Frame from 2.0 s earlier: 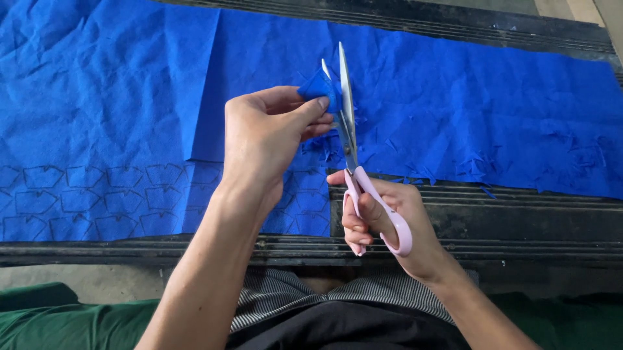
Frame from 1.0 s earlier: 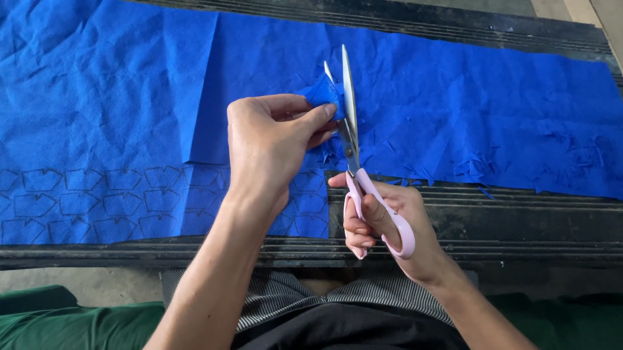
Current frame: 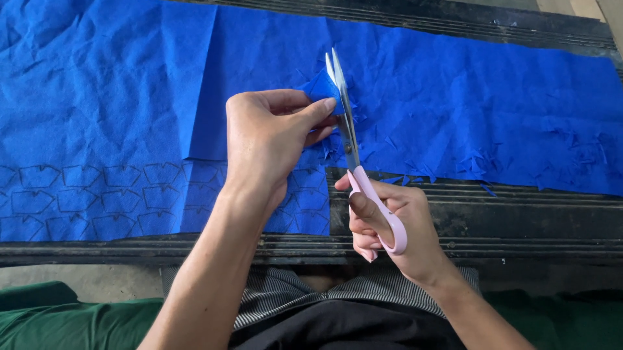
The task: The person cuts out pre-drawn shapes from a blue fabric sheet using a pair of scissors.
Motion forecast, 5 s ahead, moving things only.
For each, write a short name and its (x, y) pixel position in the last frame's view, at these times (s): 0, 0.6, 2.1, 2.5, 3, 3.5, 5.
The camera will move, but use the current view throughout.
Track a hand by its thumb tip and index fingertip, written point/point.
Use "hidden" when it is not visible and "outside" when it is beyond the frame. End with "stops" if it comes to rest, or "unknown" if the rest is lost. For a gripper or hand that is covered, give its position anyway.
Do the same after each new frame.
pink-handled scissors: (351, 159) (351, 159) (353, 157) (352, 156) (353, 157) (355, 158) (363, 153)
small blue fabric piece: (324, 92) (326, 90) (331, 99) (331, 98) (330, 100) stops
right hand: (351, 198)/(335, 190) (365, 190)/(324, 181) (354, 191)/(330, 186) (354, 190)/(334, 190) (353, 192)/(333, 188) (359, 196)/(332, 185) (365, 187)/(339, 178)

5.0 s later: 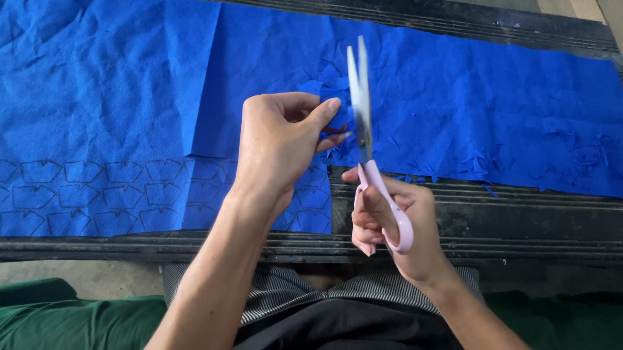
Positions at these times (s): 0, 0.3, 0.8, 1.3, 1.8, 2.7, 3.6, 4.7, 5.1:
pink-handled scissors: (366, 154) (369, 152) (367, 150) (375, 136) (357, 158) stops
small blue fabric piece: (333, 104) (331, 103) (333, 107) (328, 100) (328, 92) (326, 98) (331, 99) stops
left hand: (335, 105)/(337, 114) (332, 103)/(333, 114) (331, 112)/(329, 114) (326, 112)/(331, 105) (322, 109)/(324, 98) (325, 101)/(319, 100) (328, 103)/(324, 103) (331, 104)/(329, 103) (332, 105)/(330, 102)
right hand: (368, 188)/(342, 178) (369, 188)/(344, 174) (351, 204)/(348, 169) (358, 177)/(354, 158) (354, 193)/(330, 177) (361, 192)/(325, 178) (365, 194)/(323, 180) (367, 195)/(336, 190) (362, 196)/(336, 193)

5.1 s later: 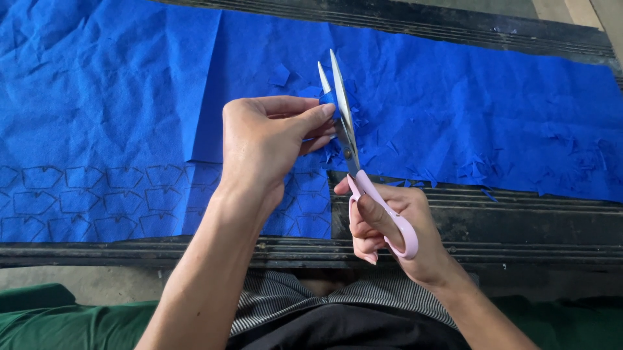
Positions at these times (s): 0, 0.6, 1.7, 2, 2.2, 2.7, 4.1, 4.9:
pink-handled scissors: (352, 164) (350, 165) (348, 163) (349, 165) (350, 167) (351, 167) (362, 148) (363, 149)
small blue fabric piece: (328, 103) (324, 94) (324, 101) (324, 102) (325, 104) (321, 99) (326, 69) (336, 81)
left hand: (329, 108)/(327, 105) (317, 98)/(315, 89) (322, 105)/(322, 102) (323, 107)/(321, 100) (324, 108)/(322, 103) (318, 102)/(315, 91) (324, 77)/(314, 74) (334, 89)/(326, 89)
right hand: (359, 198)/(334, 195) (366, 198)/(327, 192) (363, 197)/(332, 196) (364, 199)/(332, 198) (362, 199)/(334, 201) (367, 203)/(329, 196) (364, 184)/(332, 176) (375, 187)/(336, 178)

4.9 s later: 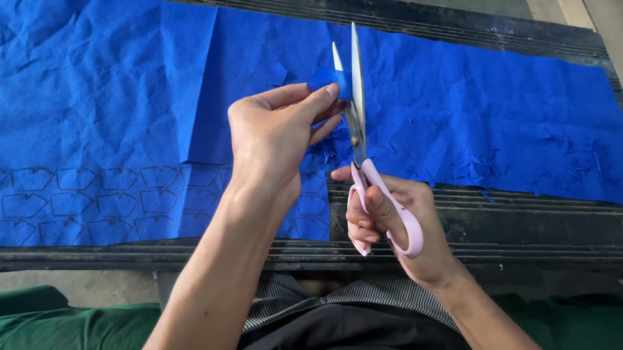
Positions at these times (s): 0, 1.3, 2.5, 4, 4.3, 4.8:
pink-handled scissors: (358, 152) (357, 157) (421, 124) (411, 128) stops
small blue fabric piece: (331, 83) (326, 87) (318, 148) hidden hidden hidden
pile of blue fabric cuttings: (329, 131) (329, 131) (329, 131) (329, 131) (334, 107) (340, 100)
left hand: (329, 91)/(321, 91) (327, 95)/(325, 96) (312, 152)/(309, 148) (286, 132)/(298, 124) (343, 154)/(349, 145) (331, 117)/(336, 113)
right hand: (369, 189)/(331, 180) (357, 194)/(338, 190) (402, 159)/(428, 132) (387, 162)/(421, 136) (385, 163)/(418, 136) (392, 170)/(407, 142)

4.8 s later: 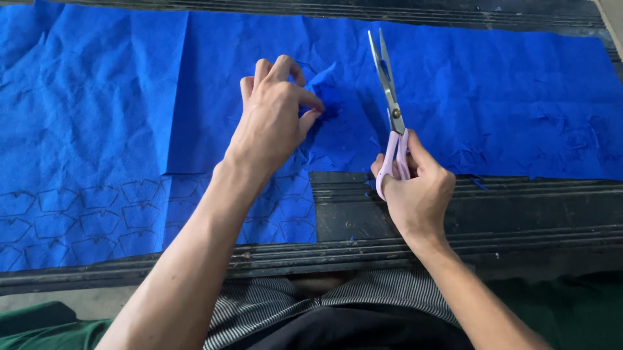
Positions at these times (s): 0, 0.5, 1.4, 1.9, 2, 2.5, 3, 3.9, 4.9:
pink-handled scissors: (396, 121) (399, 119) (396, 127) (387, 130) (380, 131) (374, 133) (380, 127) (401, 123) (388, 121)
large blue fabric sheet with drawn shapes: (197, 132) (197, 132) (197, 132) (197, 132) (197, 132) (197, 132) (197, 132) (197, 132) (223, 135)
pile of blue fabric cuttings: (318, 97) (315, 105) (310, 99) (325, 124) stops
left hand: (315, 114)/(320, 110) (319, 147)/(328, 134) (314, 120)/(321, 112) (298, 154)/(299, 141) (314, 131)/(308, 108) (307, 125)/(287, 154) (289, 192)/(289, 180) (317, 186)/(320, 178) (323, 190)/(325, 163)
right hand: (379, 163)/(393, 134) (379, 158)/(407, 126) (376, 159)/(408, 123) (381, 165)/(400, 123) (379, 165)/(393, 124) (372, 166)/(387, 125) (372, 162)/(393, 124) (371, 159)/(414, 127) (355, 155)/(402, 121)

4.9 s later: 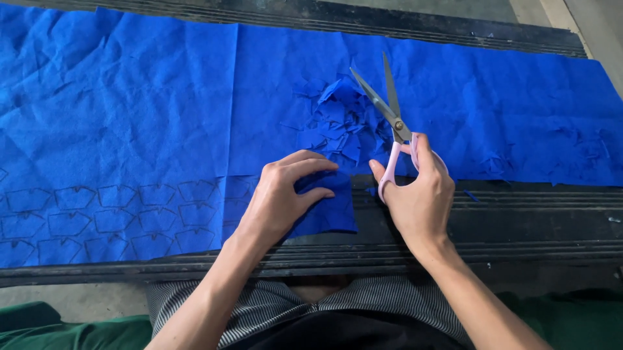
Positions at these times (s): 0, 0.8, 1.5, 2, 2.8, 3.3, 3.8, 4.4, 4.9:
pink-handled scissors: (401, 131) (364, 123) (373, 115) (353, 121) (361, 180) (341, 188) (340, 190) (343, 193) (345, 195)
large blue fabric sheet with drawn shapes: (253, 134) (263, 138) (263, 154) (266, 159) (267, 150) stops
left hand: (336, 195)/(339, 168) (330, 153)/(312, 114) (321, 143)/(311, 116) (304, 164)/(282, 151) (288, 151)/(276, 145) (293, 164)/(279, 155) stops
right hand: (367, 163)/(415, 132) (342, 173)/(362, 134) (352, 164)/(367, 126) (330, 169)/(353, 127) (373, 193)/(360, 211) (355, 197)/(357, 221) (359, 199)/(340, 211) (360, 205)/(345, 217) (357, 212)/(362, 228)

